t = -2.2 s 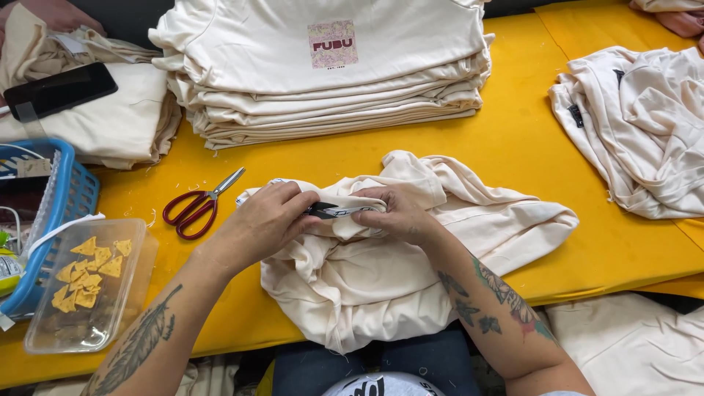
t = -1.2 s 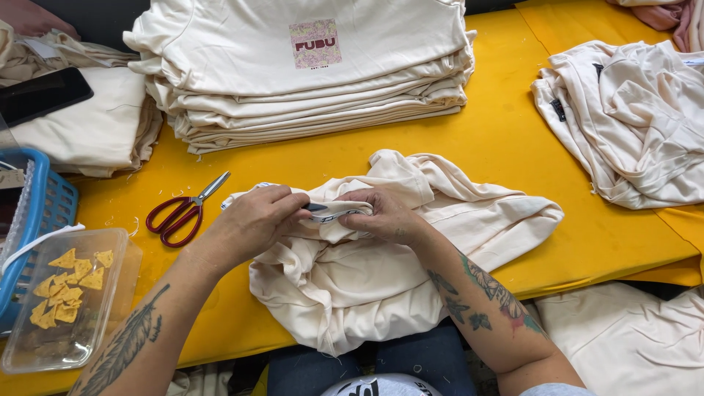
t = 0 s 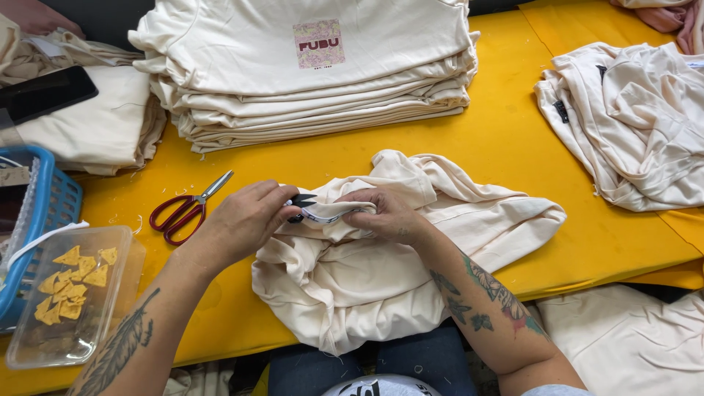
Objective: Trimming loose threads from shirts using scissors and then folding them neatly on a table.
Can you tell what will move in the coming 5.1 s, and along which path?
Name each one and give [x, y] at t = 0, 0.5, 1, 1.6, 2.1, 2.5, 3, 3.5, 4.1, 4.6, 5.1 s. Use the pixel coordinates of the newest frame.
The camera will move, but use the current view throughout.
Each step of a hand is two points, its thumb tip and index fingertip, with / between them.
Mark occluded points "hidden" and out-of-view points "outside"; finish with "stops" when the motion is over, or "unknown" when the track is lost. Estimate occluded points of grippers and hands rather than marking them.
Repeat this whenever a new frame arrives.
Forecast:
pink thread snips: [297, 201] [309, 214] [311, 211] [327, 206] [332, 207] [309, 190] [310, 189] [299, 194] [297, 227] [308, 234] [316, 233]
left hand: [297, 209]/[299, 195] [307, 221]/[307, 205] [310, 218]/[310, 206] [324, 213]/[322, 199] [326, 212]/[322, 203] [310, 199]/[313, 172] [324, 206]/[318, 172] [306, 207]/[304, 181] [296, 232]/[301, 215] [307, 241]/[312, 227] [314, 238]/[320, 227]
right hand: [343, 220]/[332, 209] [347, 206]/[331, 196] [348, 207]/[330, 196] [339, 222]/[346, 205] [341, 223]/[341, 207] [361, 186]/[342, 175] [350, 199]/[333, 180] [346, 225]/[333, 203] [346, 245]/[333, 229] [351, 250]/[334, 238] [354, 248]/[335, 238]

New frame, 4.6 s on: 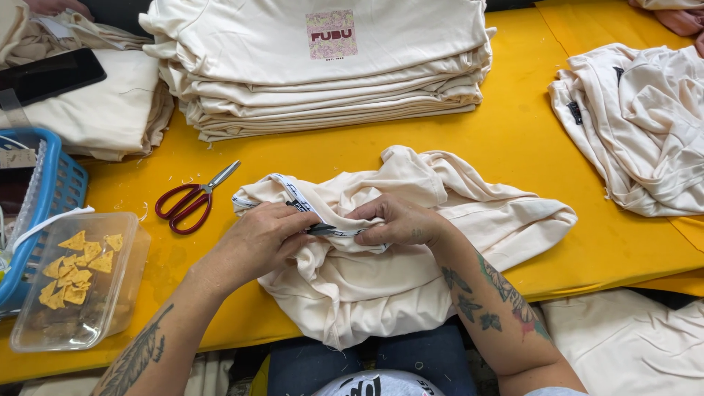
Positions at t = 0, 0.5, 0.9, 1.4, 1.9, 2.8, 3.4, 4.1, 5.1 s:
cream FUBU T-shirt: [386, 259] [386, 258] [386, 257] [387, 257] [386, 255] [382, 231] [378, 200] [402, 257] [438, 334]
pink thread snips: [316, 229] [321, 229] [324, 230] [318, 225] [331, 224] [174, 170] stops
left hand: [313, 235]/[319, 221] [320, 232]/[327, 221] [321, 233]/[328, 223] [320, 229]/[329, 215] [329, 227]/[336, 215] [264, 191]/[265, 182] [85, 104]/[116, 73] [166, 200]/[140, 162] unknown
right hand: [357, 246]/[340, 233] [360, 244]/[341, 233] [361, 244]/[342, 235] [358, 242]/[344, 232] [355, 242]/[357, 233] [432, 155]/[420, 148] [569, 15]/outside [674, 164]/[703, 118] unknown

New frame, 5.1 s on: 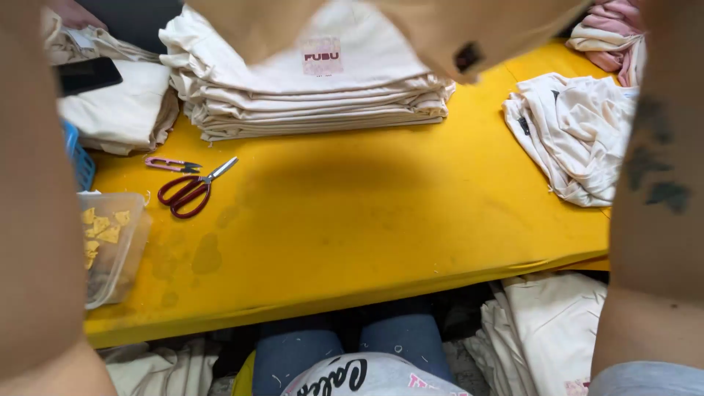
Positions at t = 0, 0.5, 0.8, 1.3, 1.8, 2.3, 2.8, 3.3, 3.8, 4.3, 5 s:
cream FUBU T-shirt: [403, 287] [420, 324] [355, 121] [335, 217] [339, 227] [336, 227] [361, 210] [381, 198] [327, 212] [323, 214] [318, 221]

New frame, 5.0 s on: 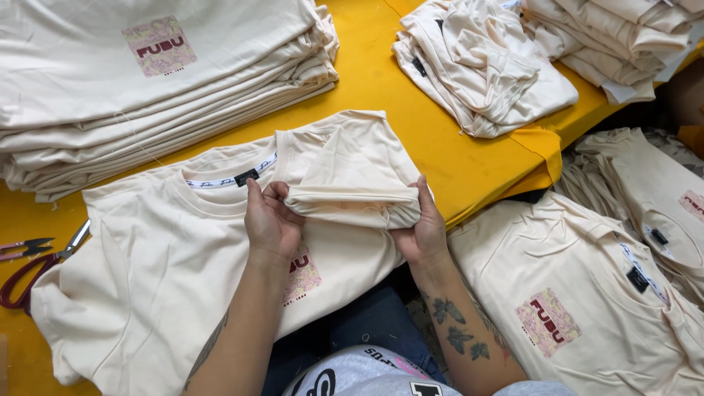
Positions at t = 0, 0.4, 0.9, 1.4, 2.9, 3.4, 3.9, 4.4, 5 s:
cream FUBU T-shirt: [233, 247] [236, 249] [249, 246] [296, 232] [279, 224] [284, 221] [284, 226] [216, 239] [300, 219]
left hand: [247, 179]/[283, 193] [225, 177]/[270, 204] [277, 181]/[303, 168] [88, 313]/[44, 309] [55, 337]/[30, 313] [76, 327]/[73, 305] [88, 334]/[123, 301] [151, 197]/[139, 172] [71, 155]/[51, 142]
right hand: [422, 177]/[409, 184] [423, 193]/[416, 226] [435, 182]/[448, 182] [180, 253]/[166, 239] [210, 288]/[206, 274] [201, 228]/[190, 246] [227, 193]/[229, 226] unknown

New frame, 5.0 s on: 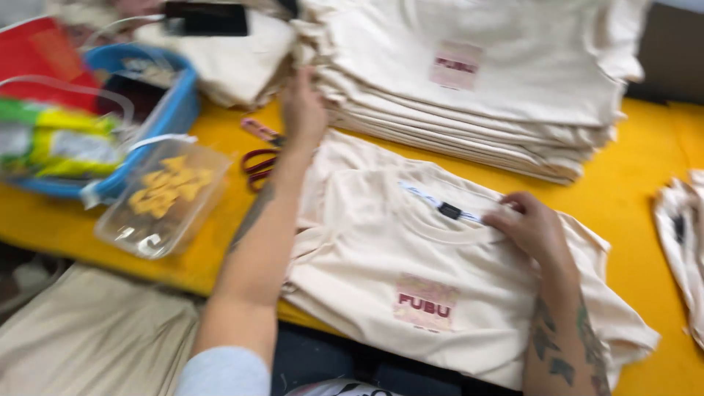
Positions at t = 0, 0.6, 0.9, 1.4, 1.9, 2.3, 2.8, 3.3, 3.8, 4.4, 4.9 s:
cream FUBU T-shirt: [445, 270] [440, 268] [436, 255] [436, 255] [436, 255] [442, 263] [439, 261] [439, 261] [439, 261] [422, 261] [412, 266]
red-handled scissors: [261, 166] [261, 166] [261, 166] [248, 165] [278, 151] [316, 146] [334, 155] [333, 138] [278, 134] [271, 140] [271, 140]
left hand: [322, 97]/[320, 81] [355, 98]/[357, 94] [317, 94]/[323, 90] [279, 147]/[285, 146] [282, 167]/[271, 163] [308, 168]/[306, 147] [316, 171]/[327, 150] [315, 161]/[317, 141] [276, 145]/[263, 132] [344, 146]/[350, 131] [393, 176]/[399, 166]
right hand: [483, 218]/[499, 205] [474, 214]/[490, 204] [462, 196]/[474, 181] [376, 154]/[379, 151] [375, 178]/[384, 152] [371, 158]/[371, 153] [392, 133]/[392, 131] [393, 121]/[393, 118] [278, 355]/[279, 357] [535, 216]/[546, 198] [604, 224]/[607, 222]

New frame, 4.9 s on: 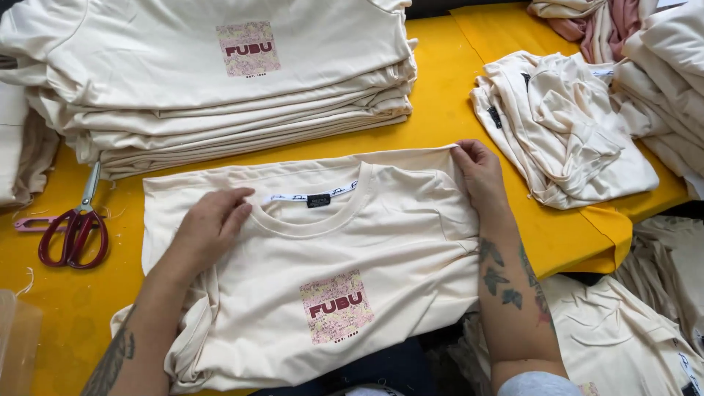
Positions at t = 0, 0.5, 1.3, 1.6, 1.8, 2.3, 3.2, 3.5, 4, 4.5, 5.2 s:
left hand: [243, 200]/[247, 184] [197, 194]/[197, 186] [215, 193]/[201, 184] [234, 238]/[222, 220] [216, 274]/[219, 273] [233, 208]/[239, 197] [218, 226]/[206, 218] [186, 204]/[178, 193] [169, 207]/[164, 192] [153, 210]/[155, 190] [139, 212]/[145, 186]
right hand: [455, 146]/[456, 143] [450, 148]/[453, 140] [470, 157]/[467, 154] [432, 189]/[440, 177] [472, 217]/[475, 214] [418, 163]/[412, 149] [434, 204]/[442, 191] [435, 199]/[439, 176] [427, 197]/[441, 168] [421, 194]/[431, 167] [423, 196]/[434, 169]

